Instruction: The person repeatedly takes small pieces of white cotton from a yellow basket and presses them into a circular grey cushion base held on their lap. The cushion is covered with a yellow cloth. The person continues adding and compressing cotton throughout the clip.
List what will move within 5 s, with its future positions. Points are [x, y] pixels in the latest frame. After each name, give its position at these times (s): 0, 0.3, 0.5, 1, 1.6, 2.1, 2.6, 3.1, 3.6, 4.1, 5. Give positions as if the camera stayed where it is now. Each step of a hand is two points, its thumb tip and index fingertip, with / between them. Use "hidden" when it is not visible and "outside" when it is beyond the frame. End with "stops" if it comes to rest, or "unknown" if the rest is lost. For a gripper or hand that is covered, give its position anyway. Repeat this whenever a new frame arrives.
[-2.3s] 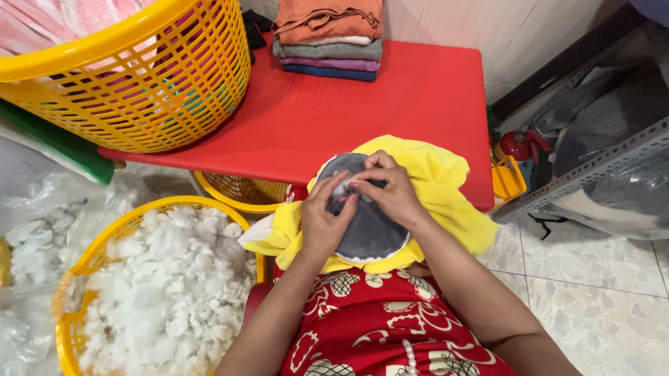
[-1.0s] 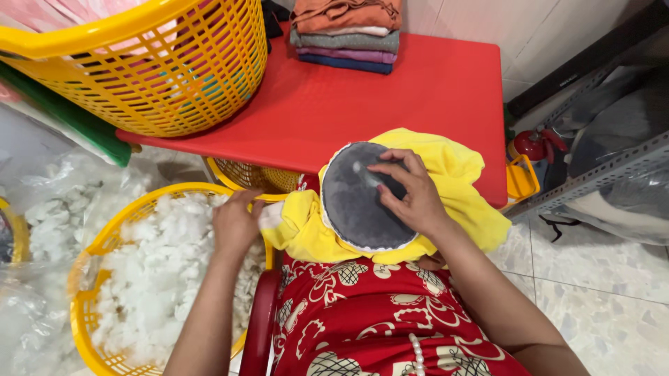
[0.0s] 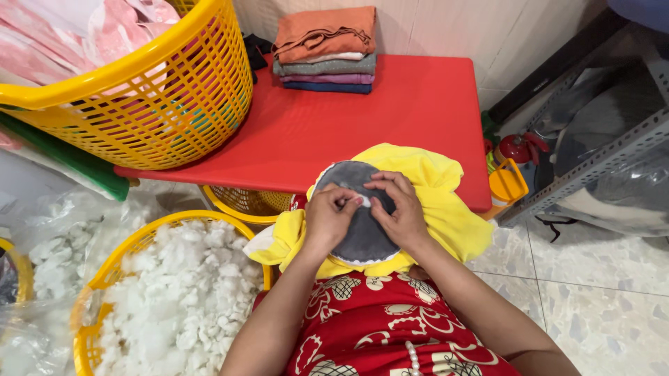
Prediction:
small white cotton tuft: [362, 201] [358, 200] [343, 190] [345, 199] [348, 200] [349, 200] [347, 192] [269, 180] hidden hidden hidden
left hand: [361, 202]/[357, 197] [354, 197]/[354, 197] [338, 190]/[339, 189] [340, 197]/[340, 191] [341, 199]/[347, 189] [340, 201]/[346, 192] [352, 194]/[352, 186] [270, 185]/[271, 176] [262, 290]/[258, 270] [317, 209]/[315, 196] [365, 200]/[355, 197]
right hand: [372, 202]/[369, 187] [370, 204]/[367, 187] [371, 207]/[368, 190] [373, 220]/[364, 206] [367, 206]/[360, 196] [361, 198]/[360, 190] [355, 186]/[348, 184] [363, 191]/[356, 175] [370, 198]/[356, 179] [376, 218]/[355, 192] [368, 191]/[362, 186]

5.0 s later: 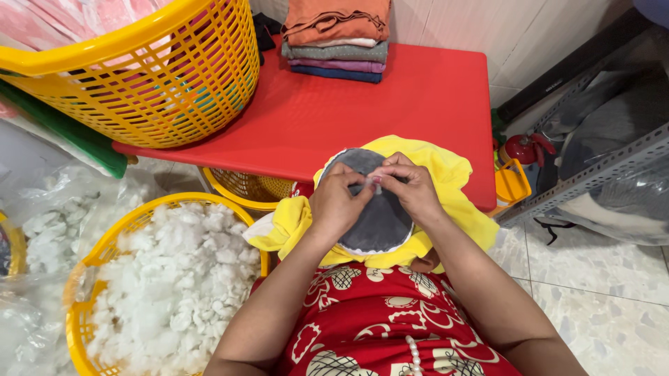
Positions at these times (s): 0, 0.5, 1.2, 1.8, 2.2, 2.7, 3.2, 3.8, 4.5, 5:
small white cotton tuft: [374, 182] [354, 165] [367, 178] [316, 163] [235, 234] hidden hidden hidden hidden hidden
left hand: [374, 189]/[364, 186] [350, 171]/[347, 168] [374, 181]/[364, 175] [315, 166]/[319, 158] [238, 234]/[237, 226] [270, 271]/[263, 257] [196, 242]/[161, 231] [258, 266]/[247, 253] [231, 233]/[225, 220] [360, 176]/[348, 155]
right hand: [377, 180]/[372, 174] [372, 193]/[368, 184] [380, 172]/[369, 163] [368, 197]/[365, 163] [369, 195]/[365, 169] [369, 197]/[363, 177] [374, 197]/[367, 179] [379, 201]/[373, 186] [373, 193]/[364, 183] [369, 184]/[369, 162]

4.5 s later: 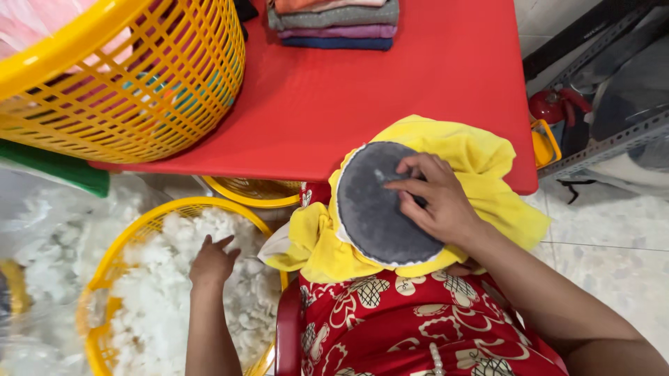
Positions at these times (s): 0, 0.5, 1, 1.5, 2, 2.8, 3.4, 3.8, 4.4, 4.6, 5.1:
yellow plush cushion with round grey base: [401, 203] [413, 208] [407, 204] [407, 198] [408, 201] [413, 203] [416, 207] [402, 201] [411, 199] [415, 201] [409, 197]
small white cotton tuft: hidden hidden [379, 178] [375, 168] [368, 175] [368, 178] [356, 174] [335, 174] [334, 172] [358, 169] [344, 171]
left hand: [241, 246]/[232, 232] [385, 183]/[367, 159] [362, 180]/[354, 160] [378, 181]/[368, 162] [370, 186]/[368, 177] [361, 177]/[356, 173] [368, 179]/[363, 162] [348, 175]/[346, 165] [347, 169]/[346, 158] [358, 173]/[355, 153] [346, 177]/[347, 161]
right hand: [402, 200]/[389, 189] [396, 191]/[393, 165] [391, 184]/[392, 174] [391, 189]/[386, 169] [395, 192]/[395, 177] [396, 180]/[389, 171] [383, 196]/[375, 175] [381, 191]/[377, 163] [382, 170]/[380, 167] [387, 165]/[384, 161] [391, 191]/[375, 168]

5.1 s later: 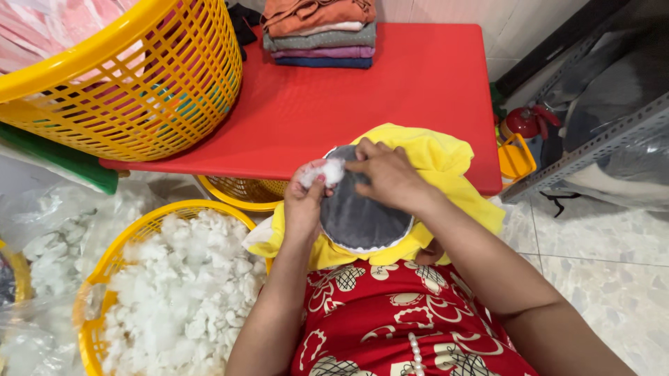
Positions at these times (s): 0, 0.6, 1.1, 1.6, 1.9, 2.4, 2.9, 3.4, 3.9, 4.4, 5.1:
small white cotton tuft: [322, 173] [322, 176] [309, 180] hidden hidden hidden hidden hidden hidden hidden hidden
small white cotton tuft: hidden hidden hidden hidden hidden hidden hidden hidden [355, 174] [351, 173] [341, 168]
left hand: [324, 178]/[325, 165] [323, 177]/[323, 164] [322, 181]/[321, 167] [252, 256]/[244, 245] [273, 269]/[259, 253] [291, 196]/[293, 187] [364, 184]/[353, 159] [367, 179]/[360, 173] [350, 180]/[345, 169] [337, 187]/[334, 168] [344, 177]/[340, 157]
right hand: [360, 191]/[347, 170] [364, 180]/[364, 175] [328, 195]/[324, 181] [338, 198]/[326, 183] [346, 199]/[334, 182] [364, 185]/[358, 171] [379, 164]/[379, 159] [383, 163]/[381, 161] [359, 190]/[358, 170] [354, 183]/[352, 170] [348, 181]/[347, 166]

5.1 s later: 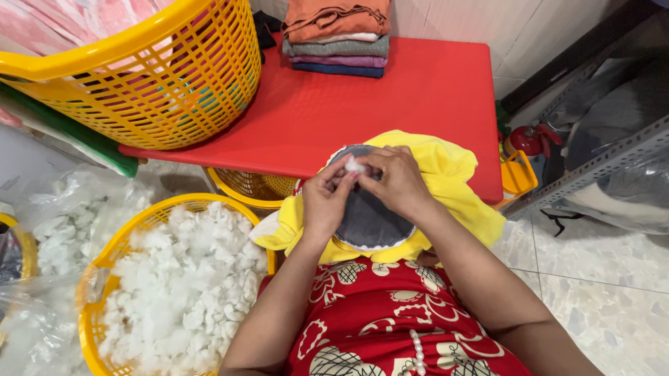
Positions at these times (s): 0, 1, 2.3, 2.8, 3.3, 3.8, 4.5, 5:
small white cotton tuft: [353, 165] [368, 177] [337, 173] [344, 170] [336, 170] [325, 170] [341, 176] [276, 173]
left hand: [356, 174]/[353, 155] [378, 182]/[377, 175] [340, 173]/[341, 169] [348, 174]/[348, 165] [344, 173]/[343, 160] [332, 172]/[329, 161] [353, 183]/[350, 162] [279, 175]/[276, 159]
right hand: [360, 179]/[359, 164] [389, 176]/[386, 177] [363, 181]/[362, 173] [383, 177]/[382, 173] [372, 173]/[364, 172] [359, 178]/[358, 174] [361, 178]/[359, 172] [359, 182]/[353, 166]

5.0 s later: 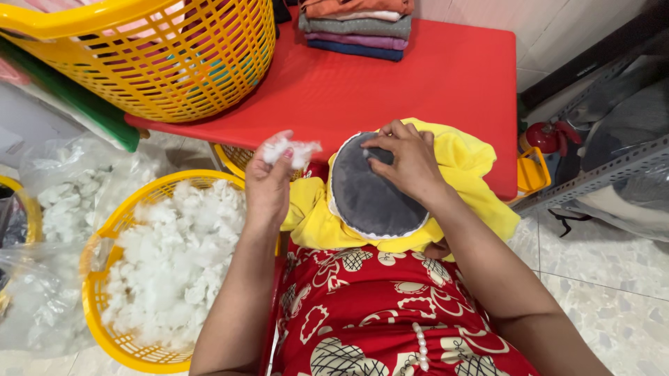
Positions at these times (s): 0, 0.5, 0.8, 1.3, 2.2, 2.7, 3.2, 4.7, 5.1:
small white cotton tuft: [287, 150] [345, 148] [315, 152] hidden hidden hidden hidden hidden hidden
left hand: [291, 153]/[289, 136] [348, 151]/[350, 137] [323, 158]/[322, 144] [267, 233]/[251, 213] [244, 204]/[243, 206] [366, 173]/[368, 158] [376, 175]/[374, 167] [370, 199]/[370, 194] [364, 193]/[363, 188]
right hand: [373, 165]/[368, 149] [368, 154]/[367, 145] [355, 169]/[342, 152] [375, 171]/[366, 151] [390, 168]/[382, 157] [391, 170]/[382, 156] [394, 173]/[387, 159] [379, 194]/[372, 166] [366, 181]/[366, 172]

